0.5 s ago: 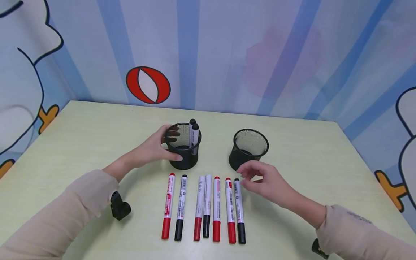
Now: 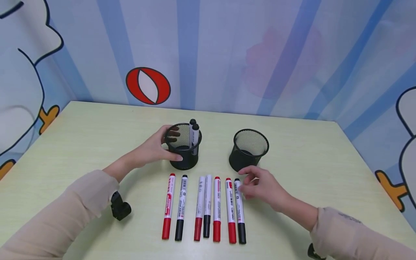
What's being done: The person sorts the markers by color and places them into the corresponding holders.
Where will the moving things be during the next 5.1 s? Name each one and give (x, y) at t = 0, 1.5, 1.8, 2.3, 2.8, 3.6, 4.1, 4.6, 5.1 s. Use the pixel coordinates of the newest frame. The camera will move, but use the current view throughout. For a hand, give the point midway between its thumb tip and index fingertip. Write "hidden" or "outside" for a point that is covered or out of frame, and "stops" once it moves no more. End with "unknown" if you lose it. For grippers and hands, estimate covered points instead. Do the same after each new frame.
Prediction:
white marker with black cap: (239, 211) (242, 211) (243, 212) (247, 212) (250, 213) (250, 205) (247, 187) (235, 166) (225, 149)
right hand: (237, 178) (234, 181) (233, 182) (236, 182) (239, 183) (239, 173) (238, 154) (233, 135) (226, 121)

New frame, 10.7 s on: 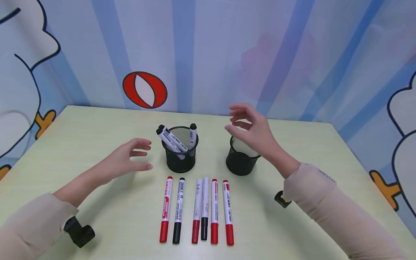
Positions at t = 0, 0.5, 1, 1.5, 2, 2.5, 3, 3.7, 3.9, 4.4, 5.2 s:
left hand: (157, 152) (162, 166) (183, 178) (206, 178) (219, 176) (225, 176) (227, 181) (233, 187) (235, 187) (238, 191) (240, 181)
right hand: (227, 119) (250, 125) (255, 134) (252, 143) (248, 146) (245, 150) stops

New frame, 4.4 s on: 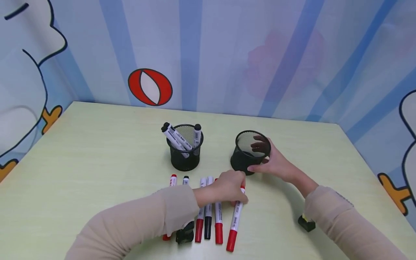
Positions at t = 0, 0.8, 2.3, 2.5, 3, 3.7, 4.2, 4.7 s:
white marker with red cap: (237, 217) (237, 210) (258, 150) (260, 142) (263, 131) (253, 132) (247, 136) (244, 139)
left hand: (242, 191) (244, 181) (261, 125) (263, 118) (263, 110) (256, 115) (251, 121) (248, 124)

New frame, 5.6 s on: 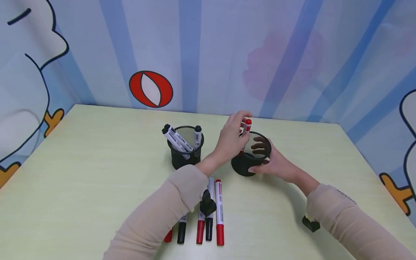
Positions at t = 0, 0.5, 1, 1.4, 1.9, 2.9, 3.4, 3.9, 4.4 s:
left hand: (246, 125) (247, 122) (251, 125) (253, 133) (247, 158) (223, 176) (224, 177) (228, 179) (233, 186)

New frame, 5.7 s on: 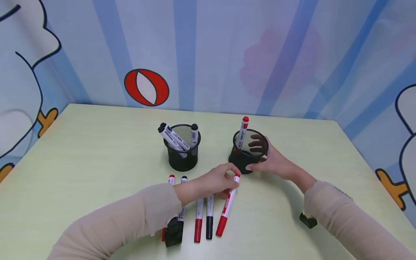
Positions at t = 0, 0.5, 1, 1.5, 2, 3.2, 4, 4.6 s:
white marker with red cap: (228, 205) (230, 198) (234, 190) (241, 174) (247, 150) (247, 125) (240, 136) (238, 141)
left hand: (238, 176) (239, 169) (242, 161) (246, 144) (251, 122) (251, 104) (244, 118) (242, 124)

